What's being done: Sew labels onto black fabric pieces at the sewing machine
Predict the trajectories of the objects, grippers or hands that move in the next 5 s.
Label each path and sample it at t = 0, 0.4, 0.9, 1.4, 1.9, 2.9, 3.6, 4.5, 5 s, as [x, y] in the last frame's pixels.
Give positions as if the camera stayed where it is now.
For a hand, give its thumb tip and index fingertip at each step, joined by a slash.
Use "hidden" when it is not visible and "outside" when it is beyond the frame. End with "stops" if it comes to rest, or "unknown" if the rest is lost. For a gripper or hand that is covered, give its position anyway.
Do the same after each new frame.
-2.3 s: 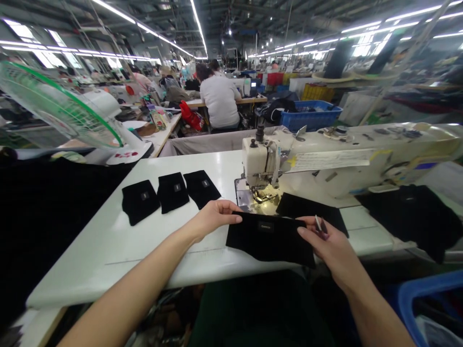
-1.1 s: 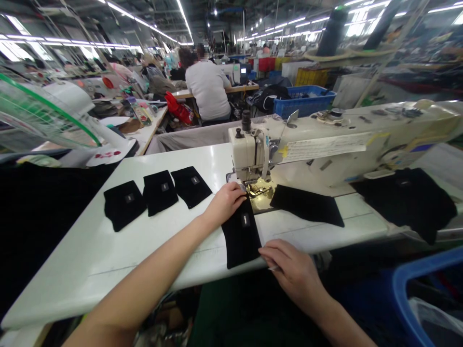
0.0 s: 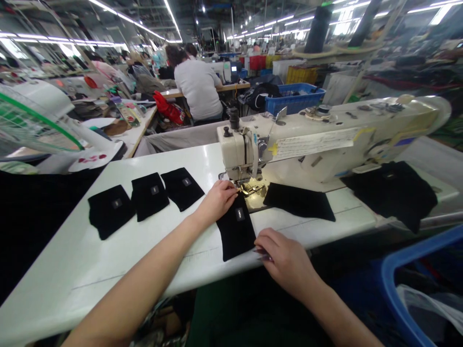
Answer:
black fabric piece with label: [236, 227] [234, 213] [232, 207] [228, 190] [222, 175] [203, 177] [181, 191] stops
black fabric piece with label: [300, 201] [300, 201] [300, 201] [300, 201] [300, 201] [297, 187] [258, 247] [253, 252] [245, 225]
black fabric piece with label: [182, 188] [182, 188] [182, 188] [182, 188] [182, 188] [174, 190] [151, 202] stops
pink thread snips: [263, 254] [267, 264] [260, 246] [254, 226] [248, 210] [320, 207] hidden hidden [305, 219]
left hand: [237, 194]/[241, 193] [248, 244]/[253, 240] [248, 249]/[255, 239] [242, 220]/[248, 216] [236, 200]/[240, 196] [217, 201]/[220, 193] [257, 244]/[252, 215] [252, 244]/[246, 243] [218, 200]/[219, 205]
right hand: [267, 254]/[256, 250] [269, 258]/[256, 248] [263, 245]/[252, 238] [254, 217]/[246, 214] [252, 210]/[245, 205] [306, 199]/[306, 200] [271, 245]/[269, 228] [264, 217]/[265, 217] [282, 222]/[283, 222]

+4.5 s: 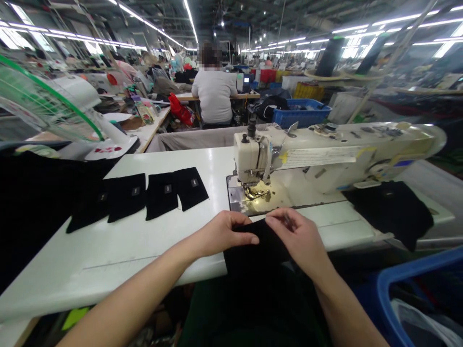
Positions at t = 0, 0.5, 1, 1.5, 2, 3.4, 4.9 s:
black fabric piece with label: [258, 249] [251, 225] [239, 234] [241, 230] [240, 229] [239, 205] [228, 174]
pink thread snips: hidden [308, 225] [273, 261] hidden hidden [263, 246] [261, 224]
left hand: [258, 240]/[251, 239] [229, 198]/[228, 203] [243, 198]/[243, 196] [244, 198]/[246, 198] [243, 197]/[246, 195] [252, 245]/[254, 234] [242, 198]/[244, 190]
right hand: [271, 217]/[271, 218] [286, 224]/[286, 226] [259, 258]/[255, 255] [266, 251]/[258, 250] [268, 252]/[259, 250] [268, 246]/[255, 235] [262, 222]/[256, 215]

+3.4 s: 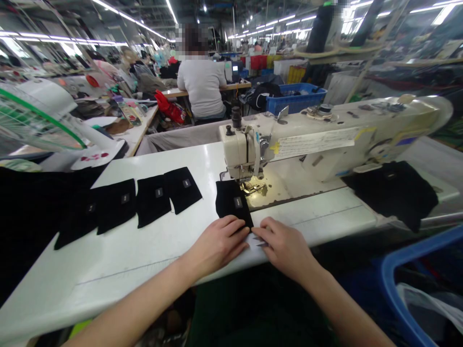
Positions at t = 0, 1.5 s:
black fabric piece with label: [233, 203] [219, 172]
pink thread snips: [262, 243] [258, 220]
left hand: [249, 244]/[250, 232] [236, 195]/[238, 187]
right hand: [266, 242]/[253, 232] [259, 218]/[252, 211]

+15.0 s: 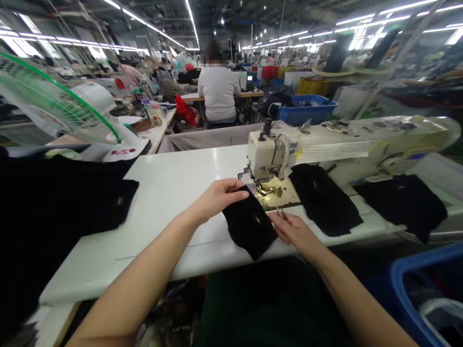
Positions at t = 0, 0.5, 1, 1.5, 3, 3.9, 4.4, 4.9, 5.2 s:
pink thread snips: [282, 216] [297, 241] [289, 249] [285, 247] [287, 257] [272, 216] [270, 217] [335, 197] [334, 190]
black fabric piece with label: [250, 223] [258, 225] [264, 221] [264, 215] [265, 205] [257, 184] [252, 173] [249, 169] [247, 168]
left hand: [252, 196]/[249, 197] [253, 188]/[248, 192] [259, 193]/[257, 195] [258, 193]/[260, 193] [271, 247]/[277, 238] [262, 216]/[266, 210] [257, 199]/[261, 196] [258, 193]/[260, 191] [257, 192]/[259, 188]
right hand: [270, 215]/[276, 230] [280, 241]/[277, 234] [288, 246]/[273, 241] [287, 245]/[275, 241] [288, 249]/[276, 240] [273, 215]/[264, 211] [273, 216]/[264, 208] [326, 191]/[330, 188] [323, 187]/[334, 186]

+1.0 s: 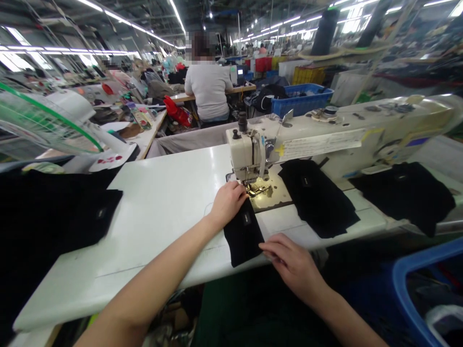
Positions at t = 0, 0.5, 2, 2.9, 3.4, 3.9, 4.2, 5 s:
pink thread snips: [276, 257] [272, 255] [276, 265] [260, 220] [258, 221] [325, 196] [325, 188] [336, 180]
black fabric piece with label: [243, 231] [243, 225] [244, 212] [236, 189] [230, 177] [227, 172] [226, 172] [146, 198]
left hand: [246, 196]/[244, 197] [245, 196]/[248, 196] [256, 257]/[264, 245] [248, 221]/[253, 214] [243, 202]/[248, 198] [244, 196]/[247, 193] [242, 195]/[246, 190] [190, 206]/[192, 204]
right hand: [275, 254]/[258, 249] [275, 252]/[261, 250] [276, 257]/[263, 247] [261, 219]/[253, 214] [261, 220]/[252, 211] [314, 190]/[320, 186] [313, 185]/[325, 182] [330, 175]/[328, 176]

